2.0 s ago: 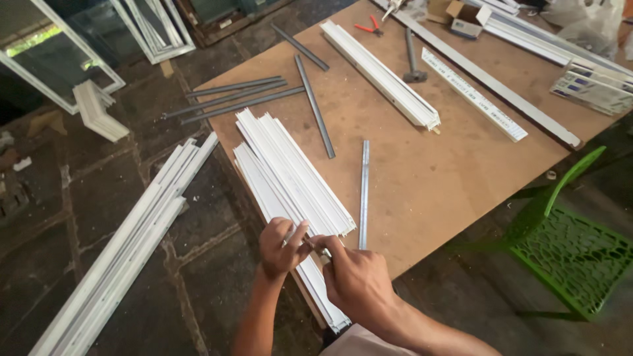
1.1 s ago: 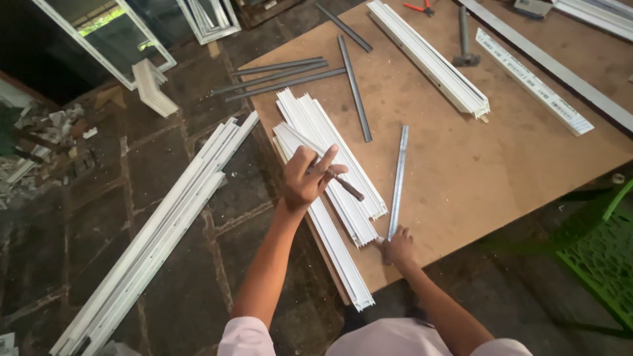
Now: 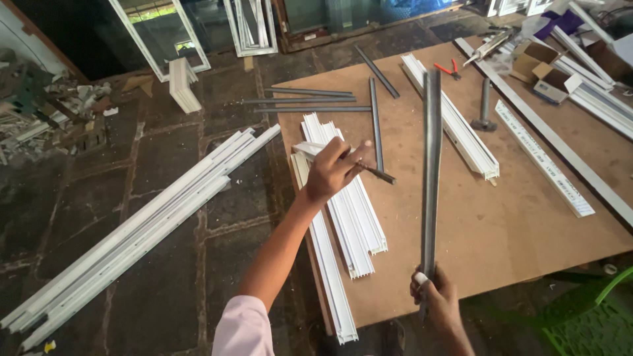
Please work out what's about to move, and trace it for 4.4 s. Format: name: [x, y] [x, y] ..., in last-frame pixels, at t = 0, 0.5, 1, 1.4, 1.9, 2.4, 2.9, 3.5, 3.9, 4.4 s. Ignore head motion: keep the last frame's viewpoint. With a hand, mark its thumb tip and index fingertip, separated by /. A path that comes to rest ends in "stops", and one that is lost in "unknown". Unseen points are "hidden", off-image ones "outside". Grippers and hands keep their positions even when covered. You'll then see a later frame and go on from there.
silver steel channel: [430, 193] [407, 170] [534, 280] [527, 192] [442, 114] [370, 121] [253, 215] [315, 137] [521, 253] [360, 176]
thin dark metal chisel: [372, 171] [363, 151] [372, 147] [386, 141] [387, 160] [366, 167] [372, 186] [365, 175] [361, 169] [368, 166]
left hand: [368, 162]/[370, 140] [367, 148]/[367, 123] [362, 148]/[362, 125] [365, 151]/[362, 134] [376, 169]/[369, 153] [377, 178]/[358, 155] [374, 179]/[363, 150] [358, 164]/[361, 150] [365, 165]/[361, 148] [364, 161]/[363, 147]
right hand: [421, 274]/[418, 278] [418, 253]/[422, 251] [467, 267]/[461, 267] [437, 250]/[440, 242] [402, 162]/[403, 158] [400, 192]/[412, 184] [381, 193]/[388, 185] [379, 228]/[396, 205] [434, 264]/[423, 261] [406, 252]/[410, 248]

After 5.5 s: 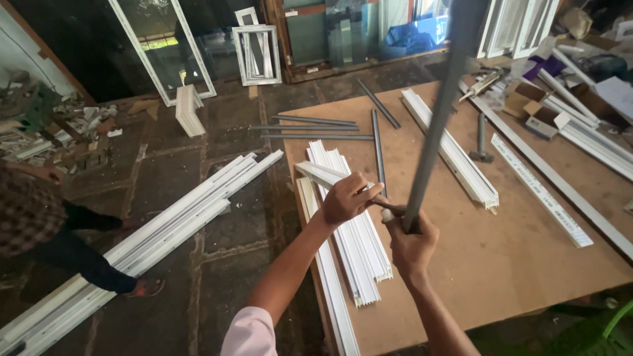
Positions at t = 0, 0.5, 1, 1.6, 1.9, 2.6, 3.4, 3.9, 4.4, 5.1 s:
silver steel channel: [434, 133] [297, 191] [241, 275] [290, 272] [294, 270] [293, 298] [305, 305] [308, 256] [423, 247] [438, 272]
thin dark metal chisel: [384, 204] [380, 202] [367, 212] [357, 214] [356, 213] [341, 213] [341, 216] [340, 201] [318, 207] [292, 241]
left hand: [380, 200]/[382, 185] [374, 191]/[380, 169] [379, 206]/[372, 175] [375, 203]/[369, 181] [376, 209]/[375, 191] [366, 195]/[364, 176] [365, 197]/[362, 181] [348, 189]/[351, 182] [332, 193]/[337, 177] [307, 196]/[318, 182]
right hand: [384, 213]/[393, 205] [393, 218]/[394, 207] [374, 225]/[377, 219] [364, 232]/[367, 224] [358, 238]/[361, 225] [366, 321]/[380, 305] [382, 291]/[401, 281] [375, 299]/[393, 288] [418, 277]/[430, 276] [302, 256]/[291, 259]

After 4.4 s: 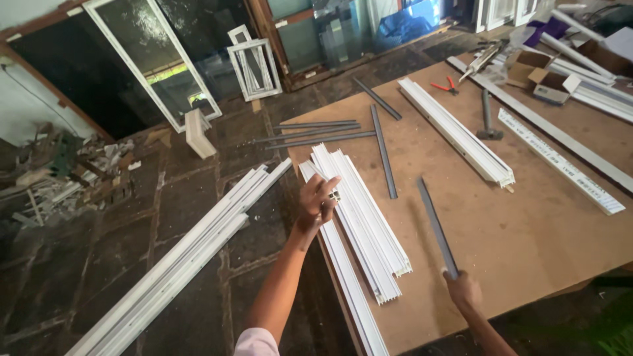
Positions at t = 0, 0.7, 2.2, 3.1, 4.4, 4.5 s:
silver steel channel: [440, 235] [459, 259] [459, 259] [459, 259] [462, 307] [465, 322]
white uPVC profile: [316, 180] [326, 186] [337, 258] [348, 265] [340, 259] [340, 259]
thin dark metal chisel: [324, 210] [302, 247] [438, 265] stops
left hand: [334, 195]/[338, 178] [309, 201]/[320, 186] [345, 313]/[341, 307] [371, 317]/[355, 298] [383, 325]/[362, 292] [382, 324]/[362, 292]
right hand: [440, 266]/[453, 264] [314, 261]/[305, 265] [336, 296]/[361, 269] [378, 354]/[399, 323] outside outside

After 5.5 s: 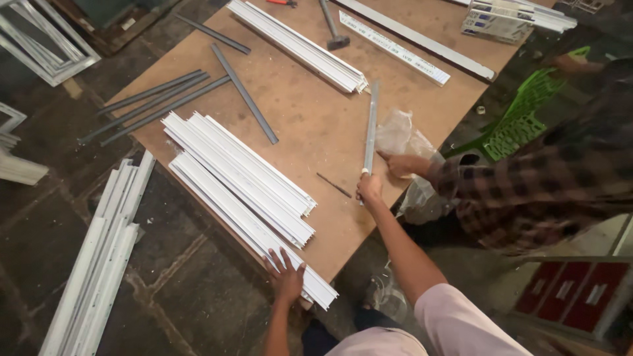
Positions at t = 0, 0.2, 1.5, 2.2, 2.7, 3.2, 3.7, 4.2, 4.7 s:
silver steel channel: [371, 138] [366, 143] [373, 153] [378, 274] [380, 275] [391, 301] [371, 326] [373, 349] [375, 349]
white uPVC profile: [247, 225] [249, 226] [250, 225] [251, 221] [241, 216] [238, 215] [246, 228] [249, 238] [253, 240]
left hand: [309, 256]/[279, 237] [308, 256]/[278, 237] [311, 258]/[281, 239] [324, 301]/[334, 272] [306, 291]/[321, 263] [299, 289]/[315, 263] [308, 259]/[303, 252] [320, 253]/[306, 258] [311, 254]/[307, 255]
right hand: [361, 166]/[358, 172] [359, 166]/[356, 174] [358, 179]/[353, 187] [391, 304]/[388, 319] [388, 289]/[386, 304] [372, 286]/[374, 294] [372, 329]/[376, 345] [340, 311]/[348, 318] [337, 312]/[340, 325]

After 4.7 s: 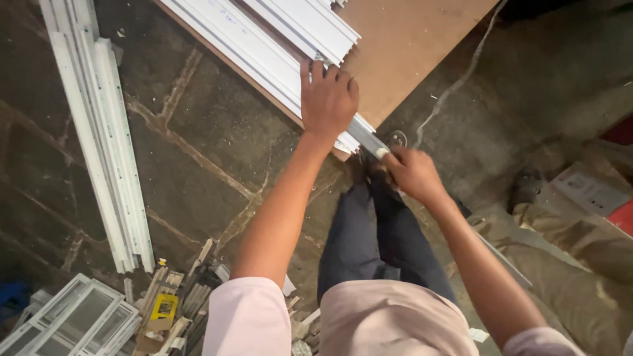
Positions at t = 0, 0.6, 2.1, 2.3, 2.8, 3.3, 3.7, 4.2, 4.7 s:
silver steel channel: [435, 201] [446, 214] [454, 229] [447, 221] [441, 223] [427, 217] [399, 188] [428, 239] [439, 167]
white uPVC profile: [257, 54] [246, 47] [253, 60] [249, 51] [240, 40] [225, 38] [203, 7] [237, 7] outside
left hand: [354, 76]/[346, 76] [359, 83]/[345, 92] [348, 91]/[343, 99] [348, 87]/[343, 97] [345, 92]/[340, 99] [345, 91]/[339, 99] [365, 94]/[358, 91] [363, 140]/[380, 116] [225, 155]/[233, 85]
right hand: [386, 155]/[387, 168] [397, 163]/[399, 180] [380, 175]/[381, 186] [377, 177]/[385, 180] [374, 178]/[380, 185] [369, 168]/[369, 169] [403, 176]/[398, 185] [432, 228]/[428, 223] [455, 181]/[437, 170]

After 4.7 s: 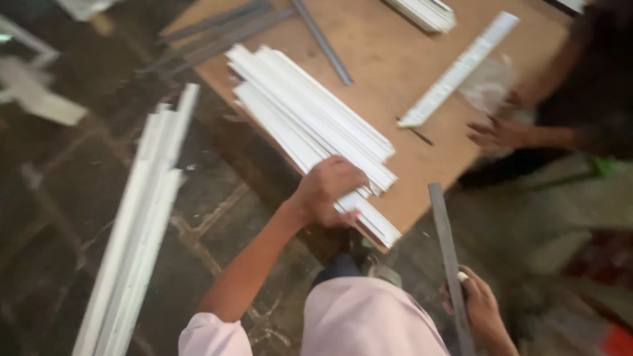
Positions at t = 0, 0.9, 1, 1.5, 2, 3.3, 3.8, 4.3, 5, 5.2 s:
silver steel channel: [450, 267] [412, 263] [421, 267] [444, 285] [427, 270] [443, 281] [469, 229] hidden hidden hidden
white uPVC profile: [295, 143] [262, 133] [262, 132] [296, 140] [314, 162] [321, 146] [408, 64] outside [615, 4] outside
left hand: [359, 213]/[364, 183] [318, 168]/[332, 162] [326, 173]/[338, 165] [370, 199]/[368, 185] [367, 222]/[371, 217] [401, 229]/[385, 216] [457, 190]/[441, 171] [469, 151]/[467, 132] [485, 168]/[474, 110] [484, 169]/[475, 86]
right hand: [464, 276]/[449, 271] [453, 291]/[445, 286] [461, 299]/[454, 293] [471, 311]/[467, 304] [445, 283]/[440, 288] [322, 162]/[339, 163] [394, 91]/[397, 71] [522, 47]/[546, 1] [569, 80]/[575, 35] [568, 81]/[572, 38]

